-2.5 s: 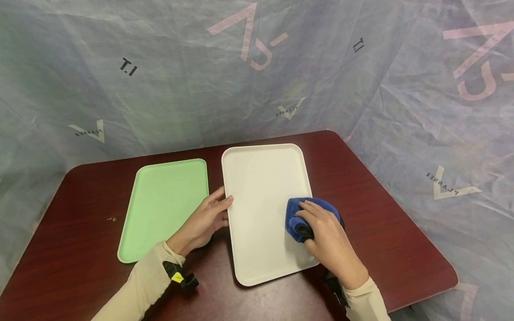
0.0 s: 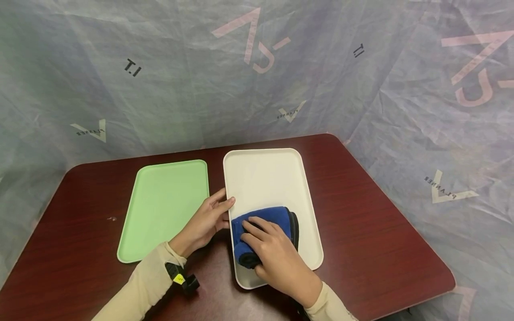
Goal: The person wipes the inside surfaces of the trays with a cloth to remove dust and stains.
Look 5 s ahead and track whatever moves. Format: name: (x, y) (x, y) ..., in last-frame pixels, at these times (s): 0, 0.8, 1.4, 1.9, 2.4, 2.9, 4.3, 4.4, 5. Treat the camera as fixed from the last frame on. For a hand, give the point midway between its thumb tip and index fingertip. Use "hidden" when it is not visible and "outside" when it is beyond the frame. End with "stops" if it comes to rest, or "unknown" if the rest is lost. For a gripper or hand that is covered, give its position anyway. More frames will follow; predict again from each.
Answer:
blue cloth: (264, 235) (293, 231) (312, 225) (314, 231) (312, 232) (294, 234) (269, 243) (272, 243) (297, 238)
right hand: (251, 247) (283, 237) (309, 229) (310, 236) (306, 236) (284, 241) (258, 256) (261, 256) (289, 247)

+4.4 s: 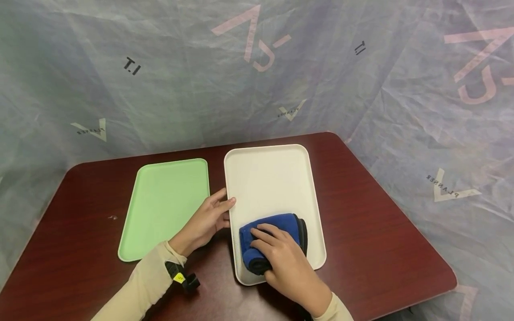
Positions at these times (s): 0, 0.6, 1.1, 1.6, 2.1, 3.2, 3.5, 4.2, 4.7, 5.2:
blue cloth: (272, 243) (298, 237) (314, 233) (318, 230) (318, 233) (275, 239) (268, 240) (269, 245) (284, 241) (299, 237)
right hand: (261, 255) (290, 246) (308, 238) (312, 236) (311, 239) (264, 250) (256, 250) (256, 258) (274, 250) (291, 244)

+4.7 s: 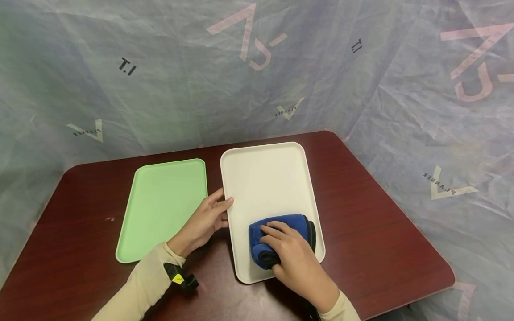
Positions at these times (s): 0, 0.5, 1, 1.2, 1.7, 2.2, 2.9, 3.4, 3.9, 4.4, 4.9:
blue cloth: (281, 241) (296, 237) (317, 232) (318, 232) (317, 235) (314, 237) (280, 243) (265, 245) (267, 251) (286, 245) (315, 240)
right hand: (271, 250) (288, 244) (308, 238) (311, 237) (311, 241) (305, 244) (269, 254) (253, 258) (254, 264) (278, 255) (307, 247)

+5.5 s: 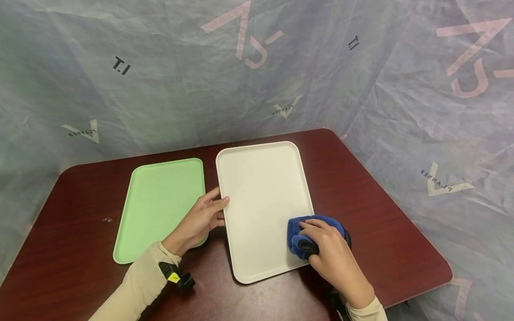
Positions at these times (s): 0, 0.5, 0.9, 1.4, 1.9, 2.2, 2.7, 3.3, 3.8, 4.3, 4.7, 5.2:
blue cloth: (317, 237) (317, 242) (313, 244) (287, 246) (263, 249) (264, 251) (271, 254) (300, 245) (318, 241) (318, 241) (319, 244) (317, 247)
right hand: (309, 244) (308, 249) (305, 251) (277, 255) (251, 261) (252, 264) (260, 266) (291, 253) (310, 247) (313, 247) (312, 250) (307, 253)

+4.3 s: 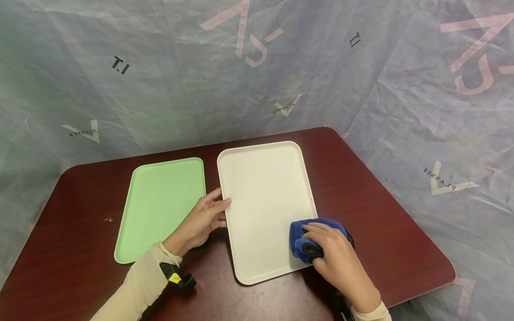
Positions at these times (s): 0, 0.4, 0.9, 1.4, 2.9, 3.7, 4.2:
blue cloth: (320, 241) (320, 244) (319, 247) (293, 251) (279, 261) (316, 251) (321, 250)
right hand: (314, 247) (313, 250) (308, 253) (282, 260) (269, 272) (307, 257) (313, 255)

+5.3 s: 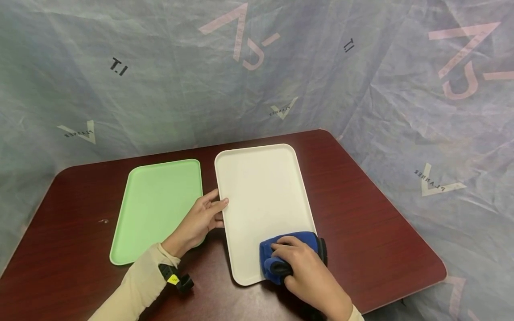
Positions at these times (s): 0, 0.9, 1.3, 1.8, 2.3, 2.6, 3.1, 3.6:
blue cloth: (292, 258) (263, 263) (265, 269) (266, 272) (283, 267) (299, 264) (318, 260) (311, 241)
right hand: (282, 262) (251, 275) (252, 282) (252, 284) (274, 278) (290, 270) (309, 266) (313, 248)

